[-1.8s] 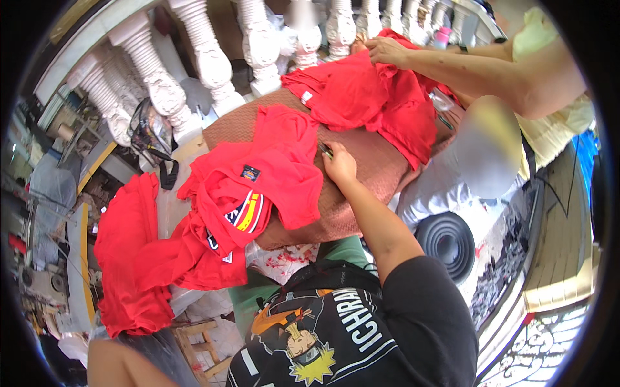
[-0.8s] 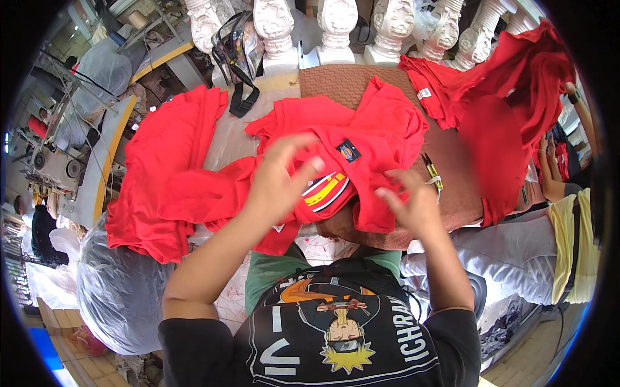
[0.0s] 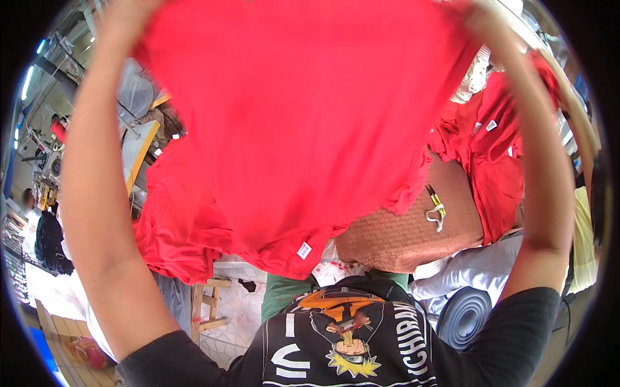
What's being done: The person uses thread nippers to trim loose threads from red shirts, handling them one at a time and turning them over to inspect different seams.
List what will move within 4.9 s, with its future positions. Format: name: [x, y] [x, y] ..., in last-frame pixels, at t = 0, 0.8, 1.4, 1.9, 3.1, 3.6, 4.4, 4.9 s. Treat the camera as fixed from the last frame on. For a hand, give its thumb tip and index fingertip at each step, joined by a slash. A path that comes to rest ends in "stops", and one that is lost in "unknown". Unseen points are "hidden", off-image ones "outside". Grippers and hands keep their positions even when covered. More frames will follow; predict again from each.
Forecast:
red shirt with striped print: [300, 116] [341, 164] [337, 152] [318, 119] [331, 184] [251, 232] [197, 195] [197, 195]
red shirt with white tag: [393, 157] [393, 157] [393, 157] [393, 157] [393, 157] [393, 157] [393, 157] [353, 176]
right hand: [439, 37]/[436, 34] [457, 120]/[437, 116] [435, 140]/[432, 125] [512, 55]/[489, 46] [431, 175]/[432, 170] [389, 63]/[379, 58] [355, 208]/[349, 200] [420, 210]/[428, 199]

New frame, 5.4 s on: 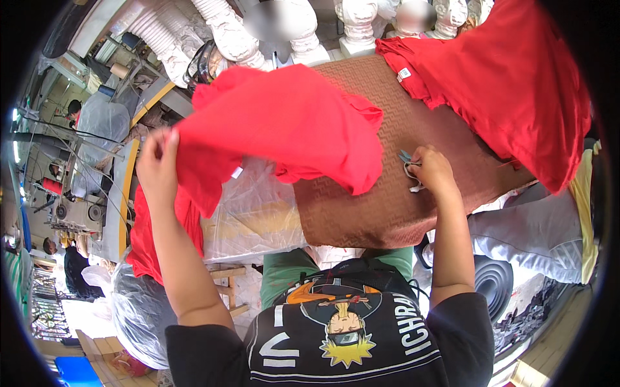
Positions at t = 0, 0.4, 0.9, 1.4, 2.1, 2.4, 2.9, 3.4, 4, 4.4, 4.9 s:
yellow and black thread nippers: [411, 162] [407, 161] [403, 137] [391, 158] [375, 153] [351, 181] [358, 188] [381, 155] hidden hidden hidden
red shirt with white tag: [310, 131] [310, 151] [270, 108] [272, 154] [272, 154] [272, 154] [272, 154] [268, 143] [142, 165] [165, 169] [226, 148]
red shirt with white tag: [228, 135] [255, 159] [229, 69] [215, 134] stops
left hand: [174, 139]/[171, 140] [252, 167]/[245, 154] [200, 33]/[199, 34] [319, 316]/[353, 295] [247, 347]/[356, 317] [341, 178]/[341, 165] [339, 182]/[341, 176] [203, 111]/[212, 103] [18, 171]/[20, 155] [26, 156]/[31, 143] [130, 114]/[118, 113]
right hand: [409, 167]/[414, 160] [406, 164]/[412, 159] [402, 136]/[395, 135] [387, 164]/[379, 157] [371, 151]/[362, 153] [349, 174]/[343, 182] [346, 196]/[341, 177] [354, 162]/[354, 143] [328, 48]/[331, 34] outside outside

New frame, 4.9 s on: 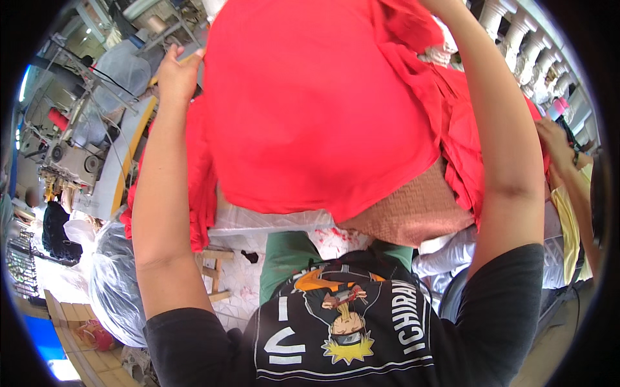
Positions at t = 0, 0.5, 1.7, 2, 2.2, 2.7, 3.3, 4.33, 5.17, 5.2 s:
yellow and black thread nippers: hidden [454, 184] [408, 223] [406, 192] [387, 203] [405, 218] [390, 218] [389, 216] [384, 211] [383, 211]
red shirt with white tag: [315, 106] [373, 157] [352, 151] [352, 151] [349, 153] [354, 158] [356, 159] [358, 155] stops
left hand: [213, 45]/[194, 41] [308, 156]/[298, 144] [303, 152]/[303, 148] [332, 173]/[333, 165] [357, 199]/[363, 183] [352, 228]/[346, 218] [365, 224]/[366, 213] [370, 205]/[368, 201] stops
right hand: outside [443, 186]/[451, 191] [409, 219]/[407, 201] [404, 197]/[399, 186] [382, 206]/[385, 197] [400, 224]/[403, 214] [387, 223]/[388, 215] [387, 221]/[386, 212] [383, 215]/[381, 207] [382, 214]/[381, 207]

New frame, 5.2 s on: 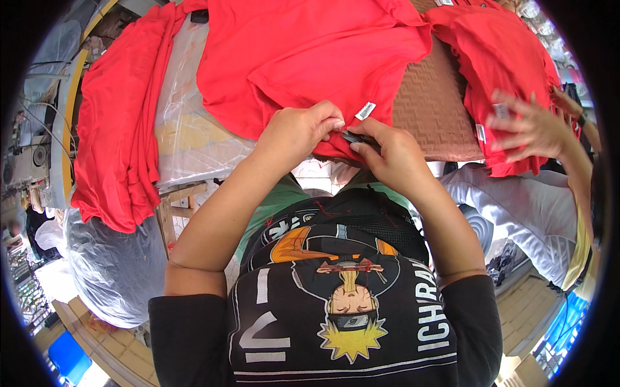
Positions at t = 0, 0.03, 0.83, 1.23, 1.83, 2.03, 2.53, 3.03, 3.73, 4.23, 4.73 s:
yellow and black thread nippers: [357, 139] [357, 138] [429, 138] [411, 118] [406, 114] [404, 112] [416, 89] [374, 125] [372, 122] [369, 118] [373, 123]
red shirt with white tag: [310, 60] [310, 60] [317, 53] [317, 48] [314, 48] stops
left hand: [334, 126]/[333, 121] [336, 125]/[334, 120] [310, 98]/[312, 85] [331, 89]/[335, 78] [358, 112]/[356, 105] [354, 101]/[352, 103] [344, 99]/[345, 95] [352, 125]/[353, 100] stops
right hand: [356, 144]/[353, 133] [356, 144]/[353, 133] [399, 135]/[402, 131] [393, 115]/[401, 118] [391, 115]/[400, 114] [391, 113]/[399, 111] [401, 98]/[408, 87] [374, 130]/[373, 116] [370, 126]/[372, 117] [365, 123]/[366, 113] [371, 130]/[369, 117]

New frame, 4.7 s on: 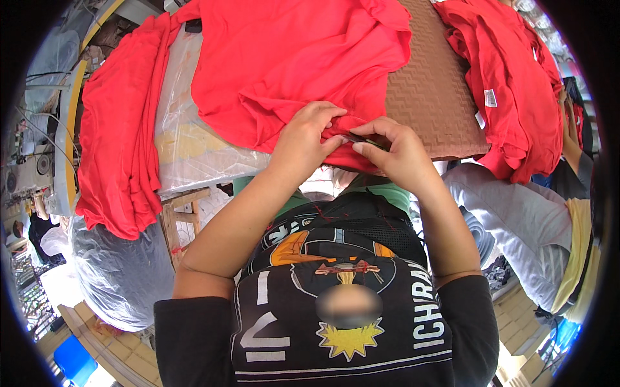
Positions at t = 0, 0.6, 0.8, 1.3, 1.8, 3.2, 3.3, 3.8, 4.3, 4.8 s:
yellow and black thread nippers: [360, 139] [366, 128] [366, 128] [365, 131] [364, 133] [364, 135] [362, 135] [360, 139] [354, 140] [374, 134]
red shirt with white tag: [298, 66] [296, 64] [298, 64] [298, 66] [297, 67] [298, 69] [297, 68] [294, 71] [295, 75] [295, 79]
left hand: [340, 139]/[341, 115] [341, 134]/[339, 124] [335, 129]/[334, 123] [331, 129]/[331, 119] [336, 127]/[332, 120] [331, 133]/[329, 125] [331, 134]/[330, 126] [332, 134]/[331, 127] [331, 136]/[332, 127] [332, 162]/[330, 154]
right hand: [358, 147]/[357, 134] [361, 133]/[361, 122] [361, 132]/[361, 123] [362, 136]/[361, 125] [361, 139]/[359, 127] [360, 140]/[360, 128] [360, 141]/[359, 129] [359, 145]/[356, 133] [356, 146]/[353, 137] [369, 141]/[370, 124]

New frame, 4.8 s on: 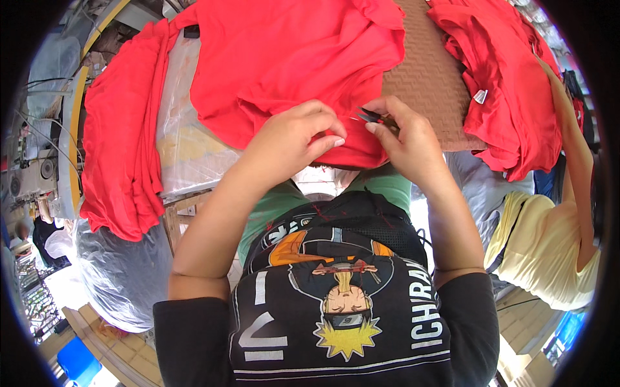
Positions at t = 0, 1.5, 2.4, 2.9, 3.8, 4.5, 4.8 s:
yellow and black thread nippers: [375, 118] [359, 129] [383, 131] [381, 117] [350, 104] [484, 100] [400, 83]
red shirt with white tag: [294, 68] [296, 67] [296, 69] [299, 77] [298, 52] [327, 71] [311, 73]
left hand: [335, 147]/[332, 140] [338, 151]/[329, 156] [343, 122]/[342, 117] [255, 141]/[257, 124] [297, 90]/[300, 65] [245, 146]/[243, 147] [274, 115]/[267, 103]
right hand: [370, 125]/[371, 109] [363, 135]/[360, 124] [379, 138]/[380, 123] [375, 126]/[376, 106] [325, 115]/[330, 62] [481, 93]/[479, 81] [394, 87]/[392, 72]

